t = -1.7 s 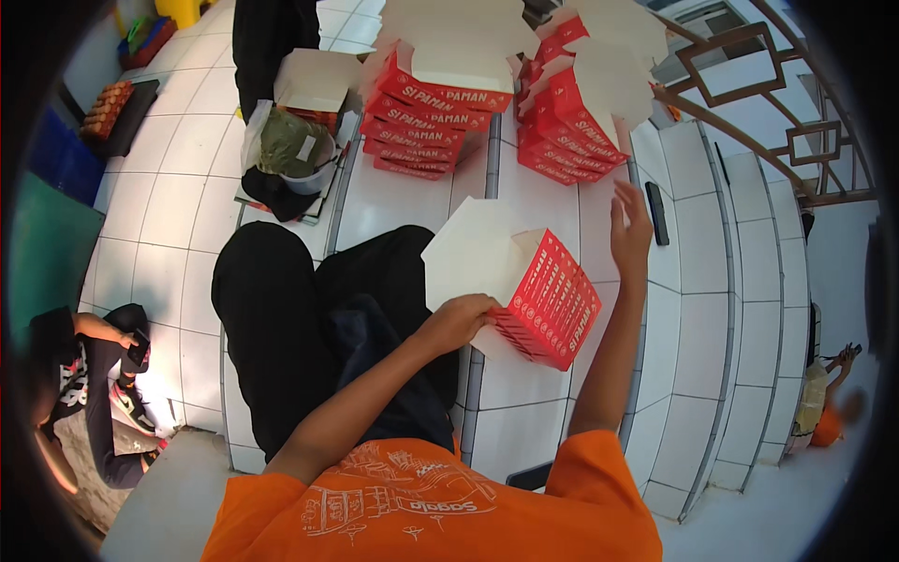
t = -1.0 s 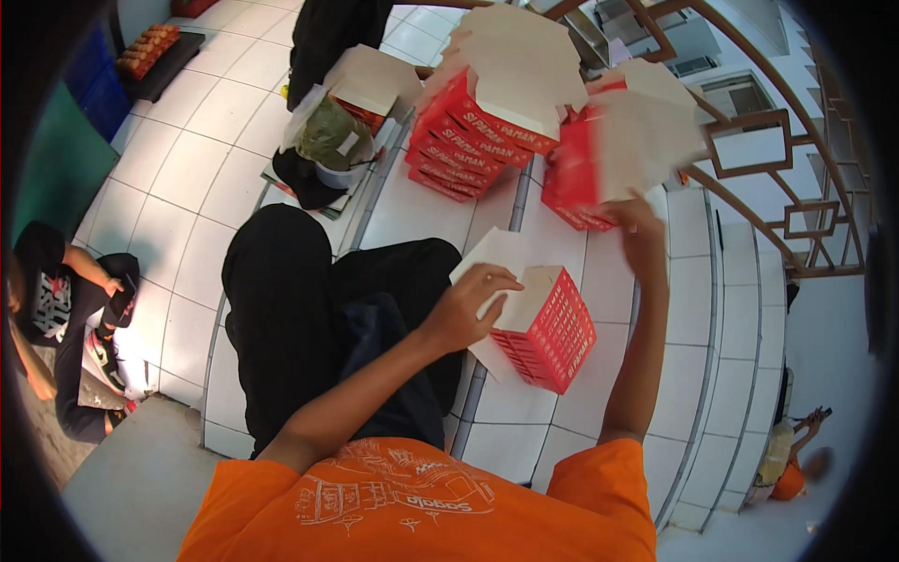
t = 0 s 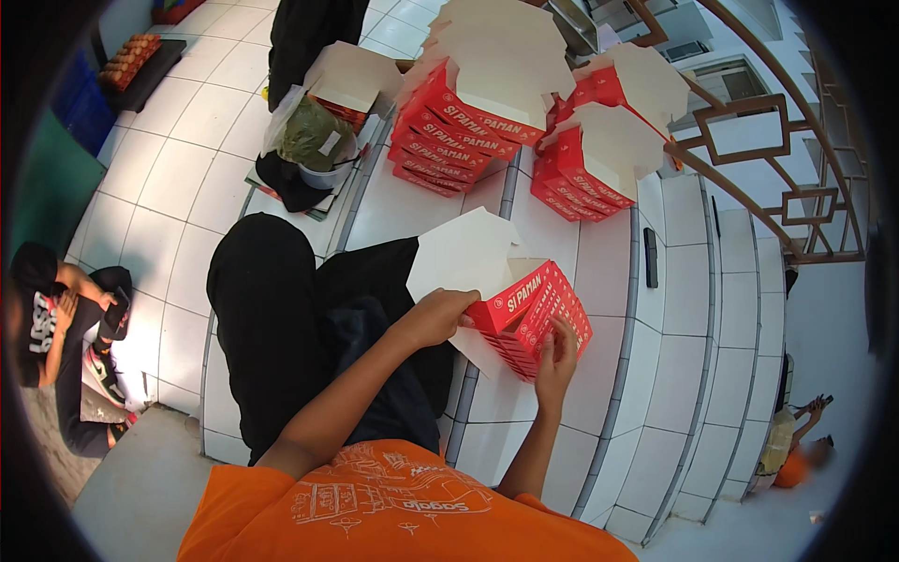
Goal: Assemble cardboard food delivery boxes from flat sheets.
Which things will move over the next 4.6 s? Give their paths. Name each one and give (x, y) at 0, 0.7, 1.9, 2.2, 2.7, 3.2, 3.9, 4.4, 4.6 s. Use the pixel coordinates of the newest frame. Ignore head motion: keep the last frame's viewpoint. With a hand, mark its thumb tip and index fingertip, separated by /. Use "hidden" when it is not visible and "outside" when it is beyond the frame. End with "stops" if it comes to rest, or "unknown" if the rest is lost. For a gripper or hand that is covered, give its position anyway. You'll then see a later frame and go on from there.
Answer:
nested stack of red boxes: (545, 334) (549, 334) (555, 317) (553, 329) (550, 329) (541, 329) hidden hidden hidden
red and white food box: (486, 274) (492, 276) (493, 282) (494, 288) (493, 284) (494, 284) (507, 255) (492, 262) hidden
red and white food box: (607, 152) (607, 152) (607, 152) (607, 152) (607, 152) (607, 152) (607, 152) (573, 184) (503, 204)
left hand: (470, 315)/(475, 305) (487, 309)/(488, 301) (485, 329)/(496, 325) (481, 325)/(496, 322) (480, 333)/(494, 326) (501, 338)/(503, 334) (530, 288)/(531, 277) (545, 291)/(540, 290) (525, 275)/(521, 272)
right hand: (551, 330)/(551, 318) (524, 346)/(515, 326) (505, 338)/(502, 335) (504, 337)/(499, 336) (501, 335)/(504, 326) (543, 259)/(543, 262) (625, 175)/(627, 173) (602, 239)/(601, 236) (550, 251)/(544, 246)

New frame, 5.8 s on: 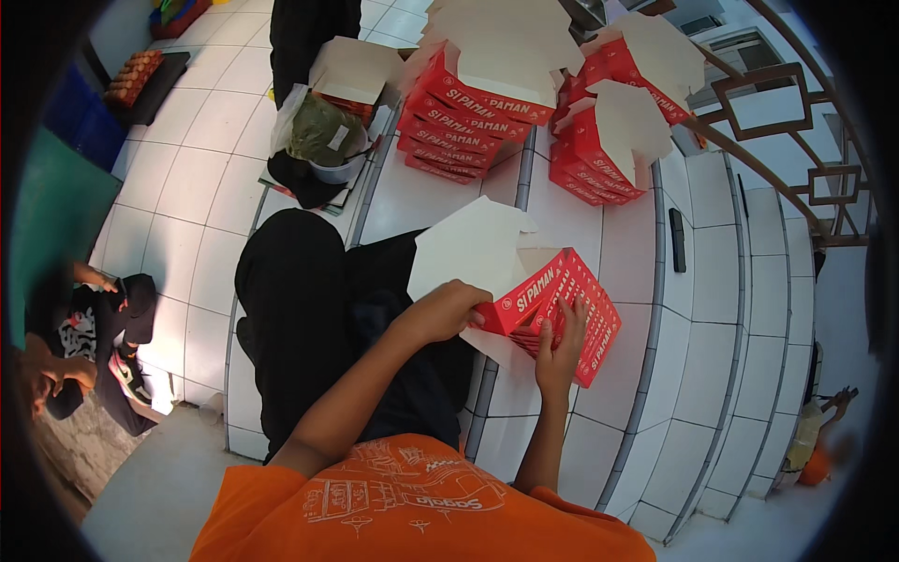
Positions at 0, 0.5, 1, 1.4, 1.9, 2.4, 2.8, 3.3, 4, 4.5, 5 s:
nested stack of red boxes: (576, 326) (570, 325) (553, 330) (554, 334) (552, 338) (528, 323) (527, 330) (521, 336) hidden hidden hidden
red and white food box: (492, 267) (506, 262) (510, 256) (521, 255) (521, 254) (523, 249) (519, 260) (521, 262) (513, 256) (521, 257) (514, 253)
left hand: (481, 315)/(491, 303) (507, 307)/(510, 293) (510, 286)/(521, 276) (531, 297)/(536, 280) (543, 293)/(542, 282) (532, 291)/(531, 282) (530, 304)/(529, 296) (526, 309)/(531, 301) (533, 315)/(533, 299) (544, 318)/(544, 298) (530, 282)/(528, 273)
right hand: (548, 318)/(564, 296) (538, 327)/(535, 308) (545, 317)/(543, 305) (552, 321)/(542, 308) (544, 306)/(538, 292) (533, 307)/(531, 294) (524, 313)/(530, 299) (524, 316)/(525, 300) (563, 222)/(554, 224) (596, 200)/(589, 193) (627, 139)/(625, 136)

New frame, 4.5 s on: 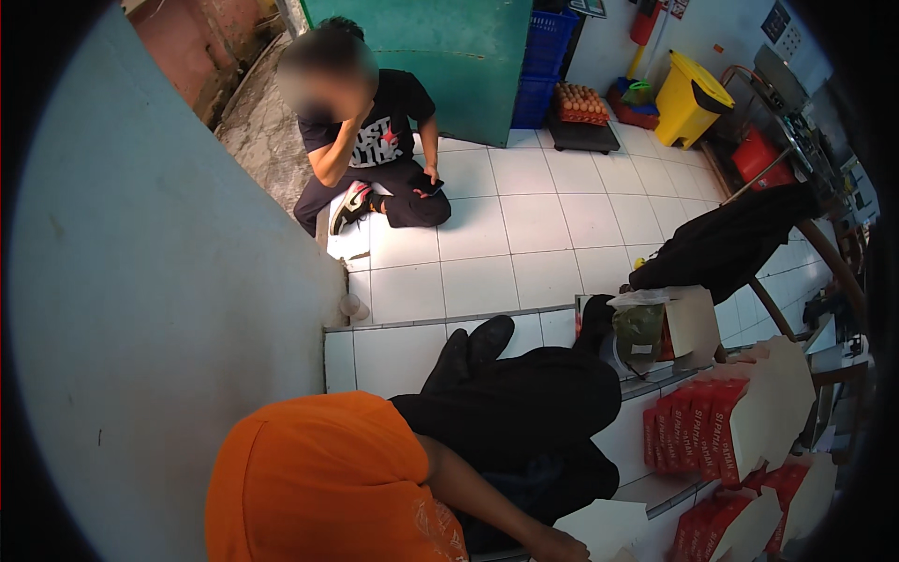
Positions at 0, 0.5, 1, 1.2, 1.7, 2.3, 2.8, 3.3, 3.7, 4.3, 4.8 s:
nested stack of red boxes: hidden hidden (559, 554) (559, 554) (559, 554) outside outside outside outside outside outside
red and white food box: (739, 527) (739, 527) (762, 509) (652, 492) (637, 495) (615, 508) (604, 517) (613, 518) (612, 520) (602, 516) (605, 515)
left hand: outside (594, 549)/(598, 544) (610, 544)/(609, 544) (607, 541)/(623, 545) (585, 517)/(599, 519) (565, 519)/(576, 524) (557, 540)/(572, 545) (582, 543)/(590, 536) (577, 549)/(587, 545) (557, 519)/(566, 526) (561, 544)/(571, 537)
right hand: (675, 552)/(676, 544) (733, 535)/(734, 532) (718, 556)/(722, 554) (637, 550)/(642, 533) (626, 553)/(641, 540) outside outside outside outside outside/(563, 556) outside/(557, 554)

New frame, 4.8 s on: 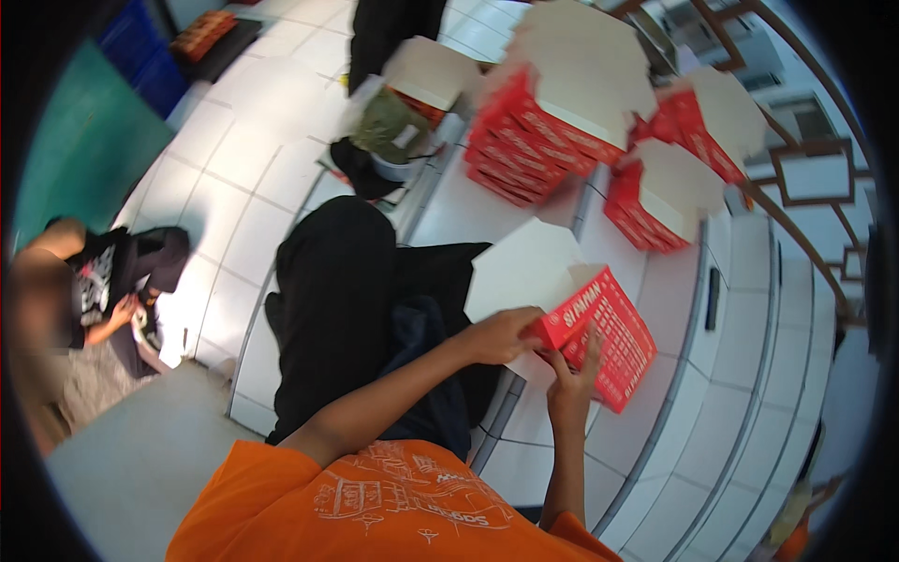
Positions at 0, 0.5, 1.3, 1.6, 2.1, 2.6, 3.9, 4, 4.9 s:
nested stack of red boxes: (607, 348) (597, 336) (574, 323) (580, 325) (578, 348) (597, 347) (571, 353) (571, 353) (600, 350)
red and white food box: (538, 284) (557, 271) (548, 278) (550, 281) (535, 284) (545, 284) (546, 315) (546, 315) hidden
red and white food box: (671, 188) (671, 188) (671, 188) (671, 188) (671, 188) (671, 188) (628, 197) (620, 191) (527, 266)
left hand: (539, 336)/(540, 322) (566, 326)/(572, 310) (558, 323)/(557, 315) (556, 330)/(556, 323) (557, 348)/(562, 332) (540, 344)/(544, 334) (549, 277)/(581, 266) (549, 271)/(582, 259) (498, 307)/(523, 300)
right hand: (559, 359)/(547, 345) (572, 332)/(574, 317) (550, 331)/(554, 318) (556, 329)/(557, 319) (609, 265)/(606, 252) (604, 261)/(596, 263) (658, 247)/(655, 235) (640, 257)/(639, 245) (564, 353)/(576, 336)

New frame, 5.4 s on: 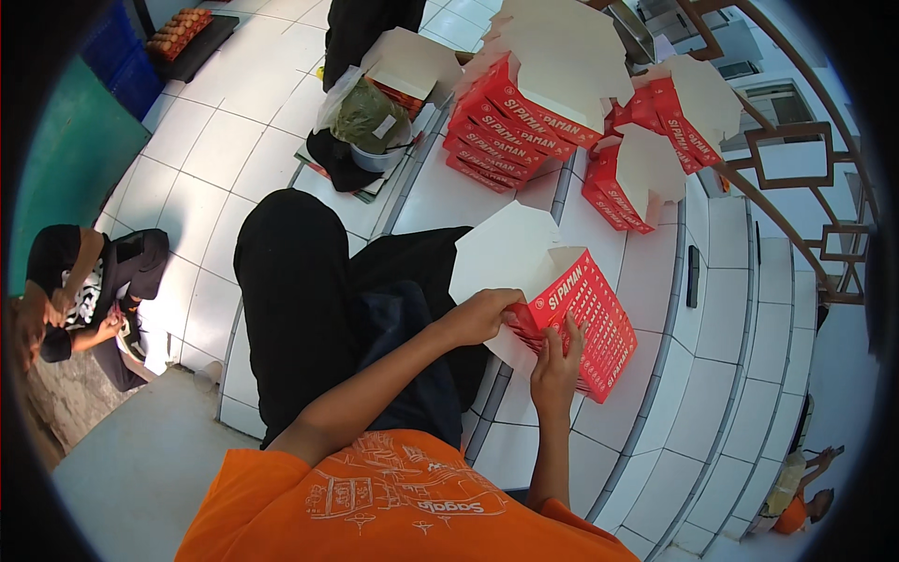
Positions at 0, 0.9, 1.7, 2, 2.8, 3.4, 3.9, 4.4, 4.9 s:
nested stack of red boxes: (587, 334) (573, 308) (572, 308) (567, 317) (567, 300) (568, 292) hidden hidden hidden
red and white food box: (523, 270) (530, 274) (518, 294) (513, 300) (522, 288) (530, 279) (503, 321) (503, 321) hidden
red and white food box: (639, 174) (639, 174) (639, 174) (639, 174) (639, 174) (639, 174) (639, 174) (528, 156) (500, 177)
left hand: (513, 311)/(522, 300) (554, 297)/(557, 283) (551, 314)/(551, 308) (550, 314)/(552, 303) (551, 318)/(552, 315) (548, 321)/(555, 292) (556, 297)/(565, 277) (529, 252)/(539, 231) (485, 243)/(482, 231)
right hand: (549, 341)/(548, 327) (551, 316)/(562, 297) (543, 316)/(546, 307) (569, 308)/(573, 294) (592, 237)/(589, 221) (630, 200)/(626, 193) (693, 208)/(696, 211) (575, 222)/(559, 217) (553, 211)/(542, 206)

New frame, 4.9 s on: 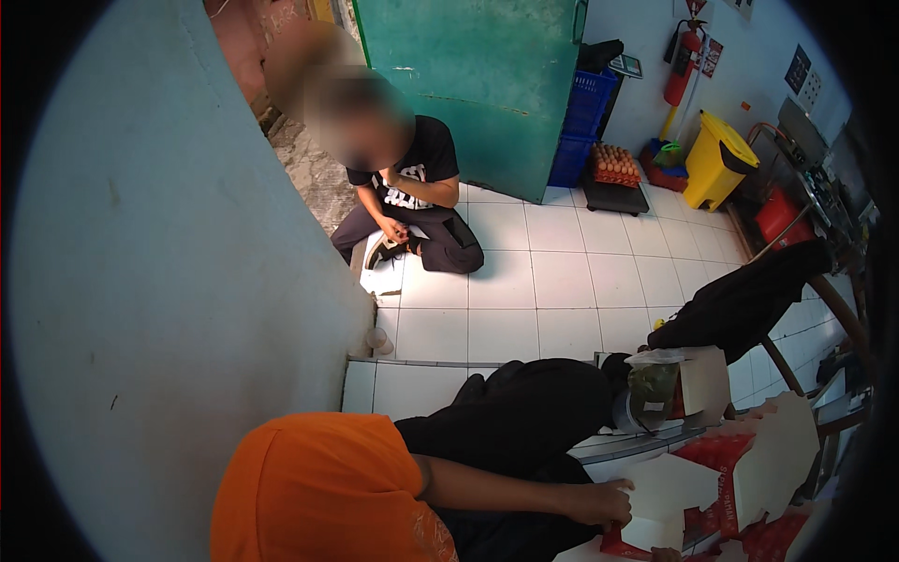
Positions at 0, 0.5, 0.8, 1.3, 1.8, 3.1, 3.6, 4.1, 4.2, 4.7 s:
red and white food box: (660, 506) (646, 509) (644, 512) (641, 524) (653, 506) outside outside outside outside outside
left hand: (605, 530)/(613, 523) (598, 538)/(600, 536) (602, 539)/(599, 539) (589, 560)/(585, 558) (596, 542)/(603, 553) outside outside outside outside outside
right hand: (655, 556)/(653, 547) (650, 555)/(650, 545) (648, 556)/(652, 549) (658, 550)/(660, 539) outside outside outside outside outside outside

